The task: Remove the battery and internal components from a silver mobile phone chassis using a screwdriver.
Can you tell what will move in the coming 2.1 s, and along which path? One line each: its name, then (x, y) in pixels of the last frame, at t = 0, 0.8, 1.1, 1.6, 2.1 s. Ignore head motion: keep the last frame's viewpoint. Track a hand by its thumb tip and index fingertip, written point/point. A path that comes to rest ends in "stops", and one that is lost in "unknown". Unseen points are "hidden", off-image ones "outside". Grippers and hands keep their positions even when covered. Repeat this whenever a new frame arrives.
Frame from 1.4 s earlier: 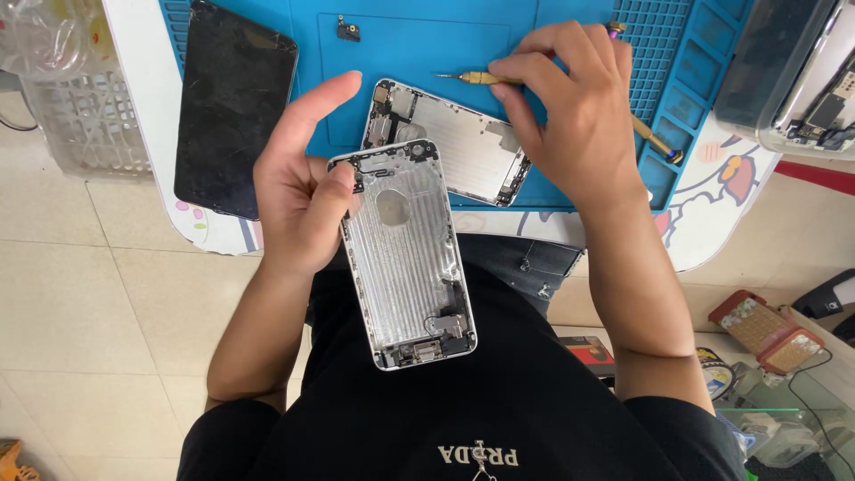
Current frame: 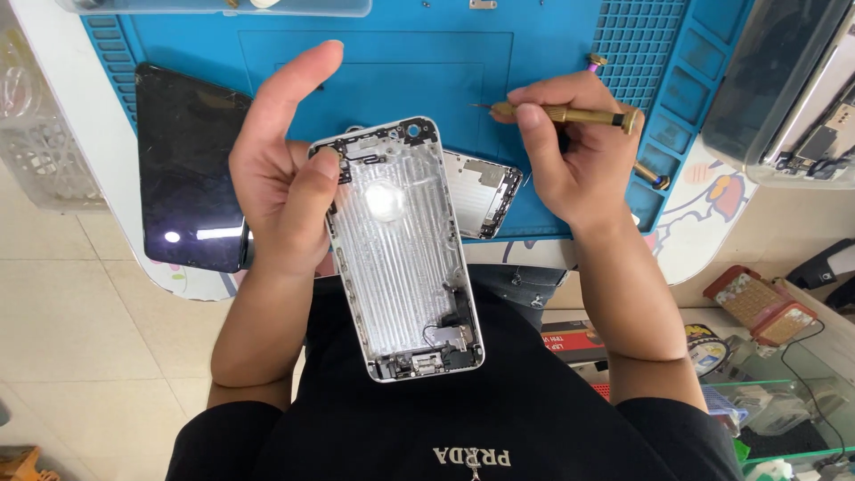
gold precision screwdriver: (564, 115) (546, 117) (548, 114) (550, 114) (567, 119)
left hand: (329, 152)/(314, 63) (327, 143)/(313, 63) (328, 141)/(317, 65) (333, 142)/(322, 60) (351, 145)/(342, 74)
right hand: (529, 106)/(529, 101) (510, 105)/(509, 97) (513, 103)/(512, 95) (513, 100)/(514, 92) (539, 109)/(532, 97)

